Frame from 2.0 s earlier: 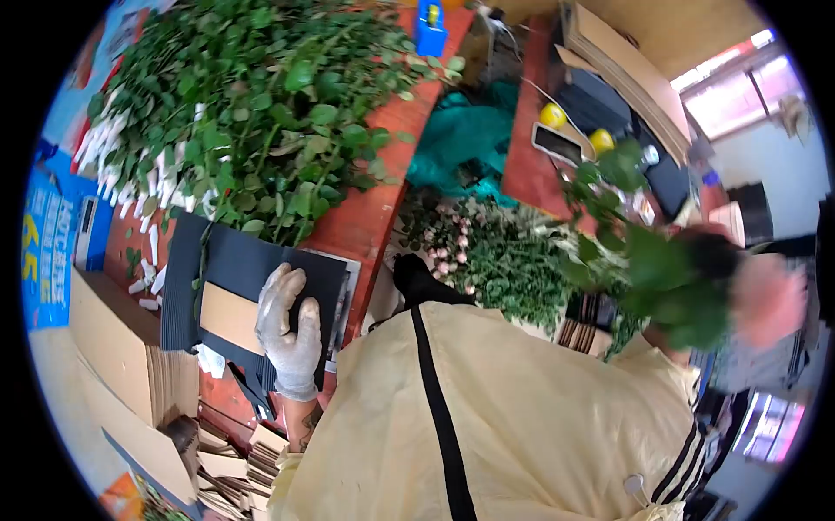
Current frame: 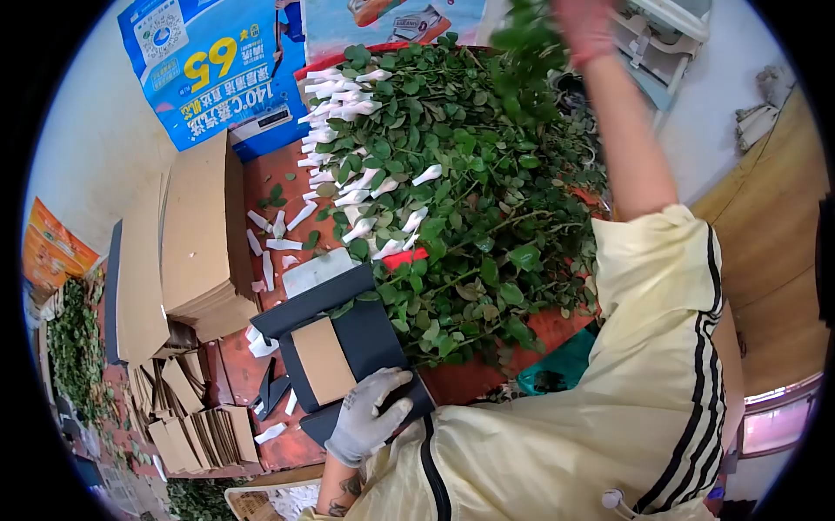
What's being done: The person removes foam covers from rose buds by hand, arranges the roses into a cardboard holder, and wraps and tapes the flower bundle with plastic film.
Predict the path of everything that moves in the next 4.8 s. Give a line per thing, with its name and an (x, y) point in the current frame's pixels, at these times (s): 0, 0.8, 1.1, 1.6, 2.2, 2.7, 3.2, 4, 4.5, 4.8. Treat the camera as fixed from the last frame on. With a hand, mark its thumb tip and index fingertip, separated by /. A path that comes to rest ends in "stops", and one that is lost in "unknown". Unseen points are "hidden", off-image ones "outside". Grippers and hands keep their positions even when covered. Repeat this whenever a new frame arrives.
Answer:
pink rose with leafy stem: (532, 52) (364, 170) (339, 166) (390, 261) (351, 280) (397, 335) (568, 119) (356, 369) (358, 385) (358, 385)
white foam bud cover: hidden outside (447, 463) outside hidden hidden hidden hidden hidden hidden
left hand: (407, 404)/(405, 378) (447, 487)/(392, 496) (457, 439)/(412, 396) outside (240, 485)/(173, 454) (375, 468)/(303, 431) (332, 444)/(314, 403) (292, 374)/(307, 356) (302, 379)/(310, 360) (303, 381)/(307, 359)
right hand: outside (362, 316)/(348, 268) (342, 332)/(320, 268) (367, 317)/(349, 259) (326, 338)/(317, 284) (377, 335)/(369, 294) (390, 315)/(360, 293) (367, 371)/(343, 367) (363, 385)/(353, 382) (357, 383)/(356, 381)

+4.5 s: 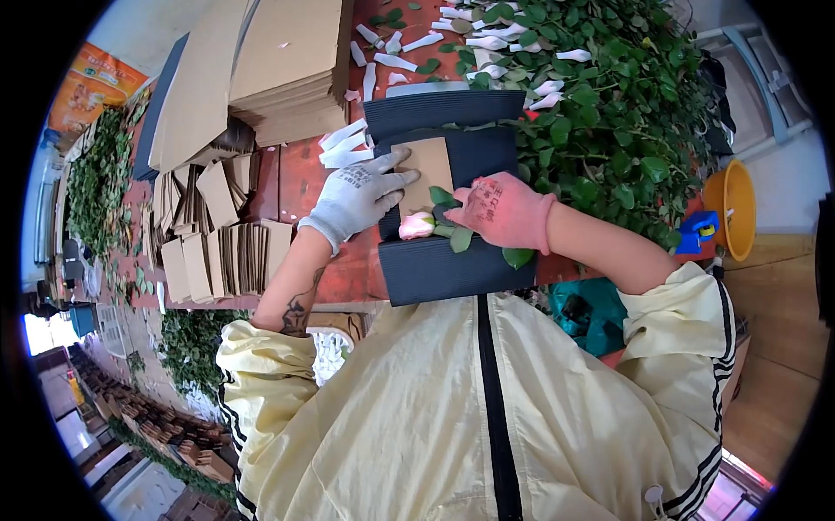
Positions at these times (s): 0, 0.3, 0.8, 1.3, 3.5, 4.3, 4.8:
pink rose with leafy stem: (450, 224) (451, 224) (498, 215) stops
left hand: (396, 194)/(413, 175) (400, 196)/(415, 170) (442, 260)/(438, 229) (445, 254)/(439, 232) (436, 250)/(444, 223) (443, 250)/(442, 229) (444, 251)/(437, 231)
right hand: (473, 220)/(458, 215) (465, 216)/(459, 215) (531, 199)/(499, 165) (582, 77)/(584, 74) (770, 130)/(766, 122) unknown

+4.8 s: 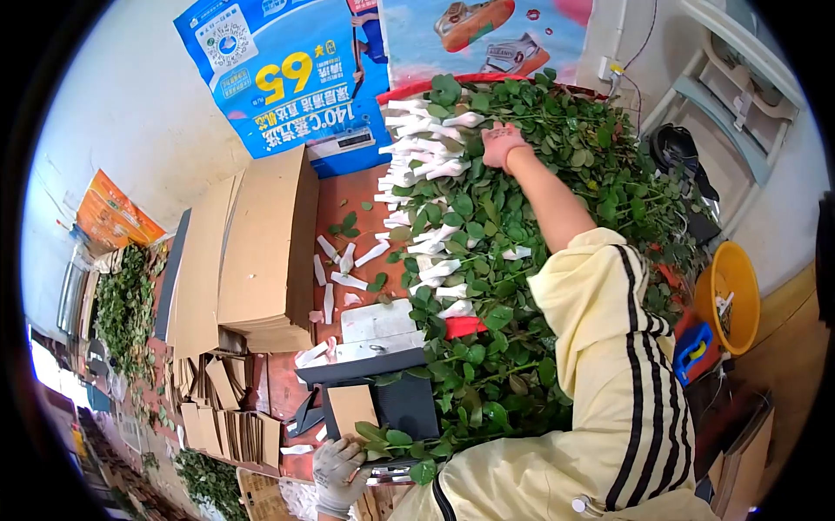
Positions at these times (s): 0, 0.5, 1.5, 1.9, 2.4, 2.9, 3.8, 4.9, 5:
pink rose with leafy stem: (511, 125) (604, 66) (702, 77) (728, 240) (485, 314) (443, 359) (530, 292) (411, 405) (411, 406)
white foam bud cover: (463, 120) (592, 22) (780, 290) hidden hidden hidden hidden hidden hidden
pink rose with leafy stem: hidden (528, 109) (594, 214) stops
white foam bud cover: hidden (481, 102) (568, 244) stops
left hand: (369, 470)/(362, 458) (370, 471)/(364, 457) (388, 509)/(367, 485) outside/(381, 515) outside outside (220, 490)/(199, 482) (355, 472)/(350, 453) (356, 472)/(350, 454)
right hand: (492, 152)/(491, 139) (614, 80)/(615, 69) (751, 67)/(753, 59) (762, 376)/(783, 312) (439, 455)/(435, 411) outside (482, 483)/(504, 472) (381, 433)/(367, 422) (383, 436)/(369, 425)

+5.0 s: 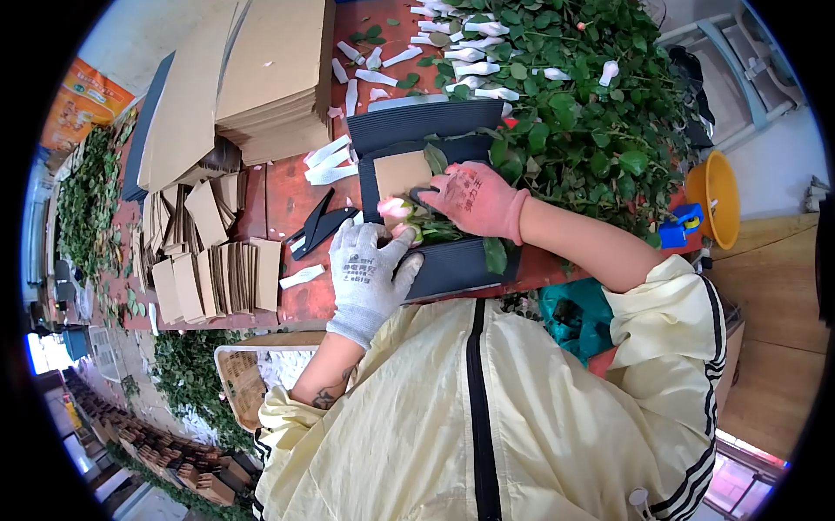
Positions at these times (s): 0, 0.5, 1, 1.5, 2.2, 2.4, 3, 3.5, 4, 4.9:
pink rose with leafy stem: (450, 202) (509, 200) stops
pink rose with leafy stem: (640, 55) (640, 55) (640, 55) (653, 35) (684, 16) outside (742, 62) (782, 89) hidden (739, 125)
white foam bud cover: (609, 72) (609, 72) (609, 72) (609, 72) hidden outside (739, 37) hidden hidden (816, 211)
leafy rose stem with small bud: (600, 21) (600, 21) (600, 21) (600, 21) (631, 23) (599, 4) (679, 45) (742, 97) (627, 11) (473, 9)
left hand: (418, 261)/(409, 234) (431, 260)/(418, 215) (435, 264)/(410, 225) (430, 266)/(410, 224) (432, 268)/(410, 219) (457, 247)/(433, 175) (584, 47)/outside (668, 52)/(670, 85) (600, 16)/(584, 13) outside
right hand: (448, 210)/(426, 201) (524, 136)/(508, 116) (620, 69)/(612, 62) (642, 39)/(634, 19) (703, 5)/outside outside (726, 46)/(736, 28) unknown

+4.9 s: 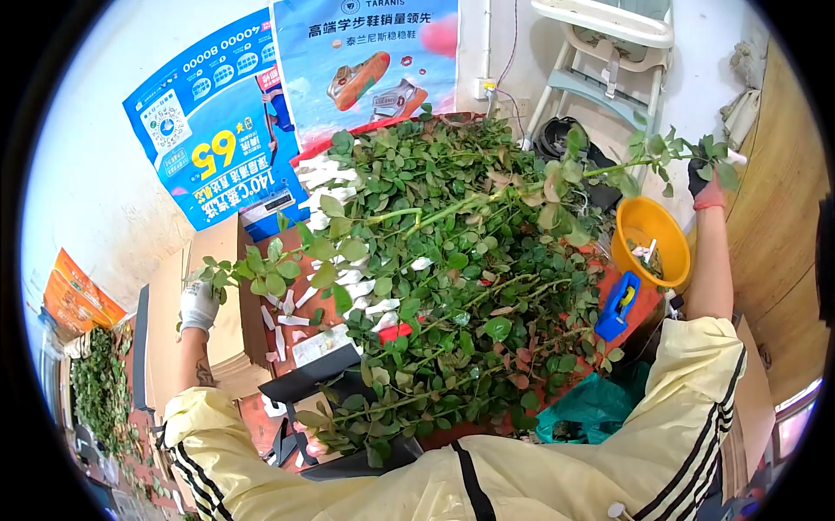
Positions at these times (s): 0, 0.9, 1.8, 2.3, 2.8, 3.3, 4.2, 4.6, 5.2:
pink rose with leafy stem: (613, 169) (609, 171) (606, 121) (355, 217) (340, 301) (385, 289) (330, 331) (346, 379) (515, 189)
white foam bud cover: (735, 158) hidden hidden (313, 186) (329, 259) (415, 374) hidden hidden hidden
leafy rose stem with small bud: (333, 241) (298, 281) (134, 412) outside hidden hidden hidden hidden hidden
left hand: (215, 290)/(214, 283) (187, 331)/(180, 324) (140, 468)/(146, 464) outside outside (372, 443)/(327, 398) (243, 510)/(219, 501) (334, 438)/(292, 386) (294, 447)/(282, 421)
right hand: (705, 153)/(701, 144) (681, 141)/(680, 134) (563, 72)/(552, 35) (342, 188)/(319, 172) (347, 276)/(309, 248) (395, 356)/(370, 322) (357, 363)/(332, 335) (376, 371)/(335, 346) (531, 181)/(537, 128)

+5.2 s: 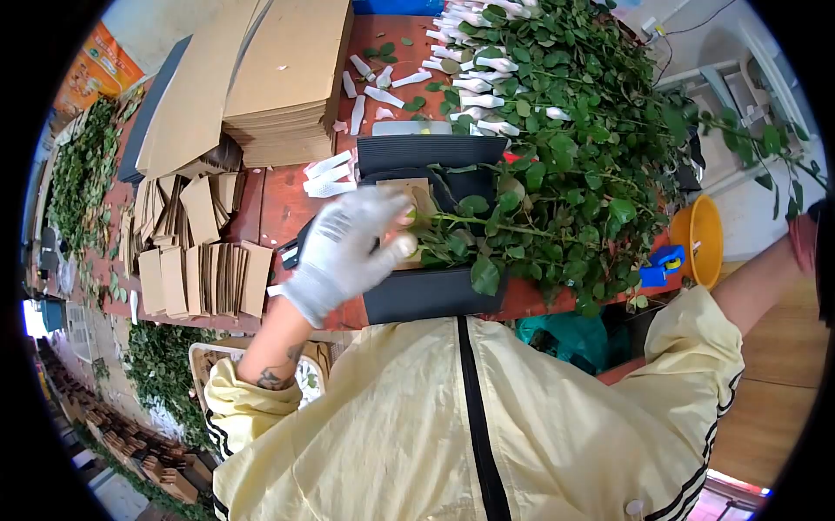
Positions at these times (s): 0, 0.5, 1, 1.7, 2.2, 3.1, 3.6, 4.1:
pink rose with leafy stem: (744, 141) (456, 210) (459, 196) (457, 221) (516, 223) (533, 225) (518, 219) (524, 220)
left hand: (412, 236)/(406, 194) (425, 285)/(417, 239) (427, 288)/(421, 242) (426, 268)/(418, 213) (421, 266)/(415, 219) stops
right hand: (763, 151)/(785, 138) (459, 214)/(442, 195) (457, 192)/(434, 177) (441, 216)/(438, 206) (567, 242)/(571, 219) (596, 239)/(593, 225) (590, 234)/(585, 217) (544, 80)/(544, 71)

